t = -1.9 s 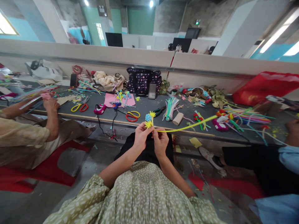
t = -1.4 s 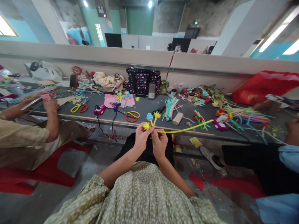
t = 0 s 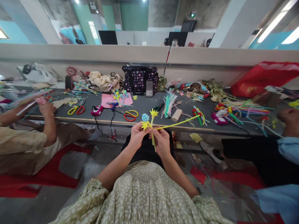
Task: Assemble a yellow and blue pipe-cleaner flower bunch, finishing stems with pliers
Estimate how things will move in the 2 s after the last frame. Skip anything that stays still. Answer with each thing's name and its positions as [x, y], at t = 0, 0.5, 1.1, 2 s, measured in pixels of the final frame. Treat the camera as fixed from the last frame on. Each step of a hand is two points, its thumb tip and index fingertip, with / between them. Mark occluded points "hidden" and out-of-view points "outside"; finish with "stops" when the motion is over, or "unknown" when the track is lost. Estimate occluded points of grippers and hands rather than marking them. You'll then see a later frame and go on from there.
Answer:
yellow and blue pipe-cleaner flower bunch: [149, 124] [152, 121] [150, 121] [154, 117]
left hand: [152, 129]/[149, 127] [154, 129]/[152, 127] [152, 126]/[151, 126] [155, 125]/[155, 123]

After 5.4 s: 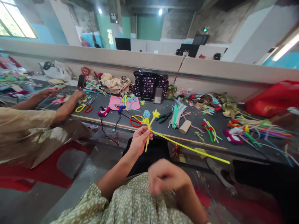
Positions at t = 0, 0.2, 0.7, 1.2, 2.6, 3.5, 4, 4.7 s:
yellow and blue pipe-cleaner flower bunch: [149, 124] [150, 126] [154, 129] [154, 130] [160, 135] stops
left hand: [151, 131]/[150, 129] [151, 132]/[150, 129] [155, 136]/[154, 135] [155, 136]/[154, 137] [160, 142]/[160, 142] stops

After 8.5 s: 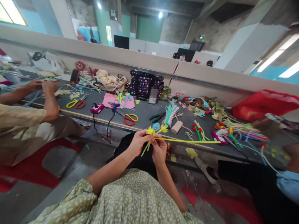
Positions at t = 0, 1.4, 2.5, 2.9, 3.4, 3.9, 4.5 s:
left hand: [154, 137]/[153, 134] [156, 138]/[153, 135] [154, 139]/[153, 136] [155, 141]/[153, 137] [153, 139]/[153, 138] [154, 140]/[153, 141] [152, 139]/[151, 139]

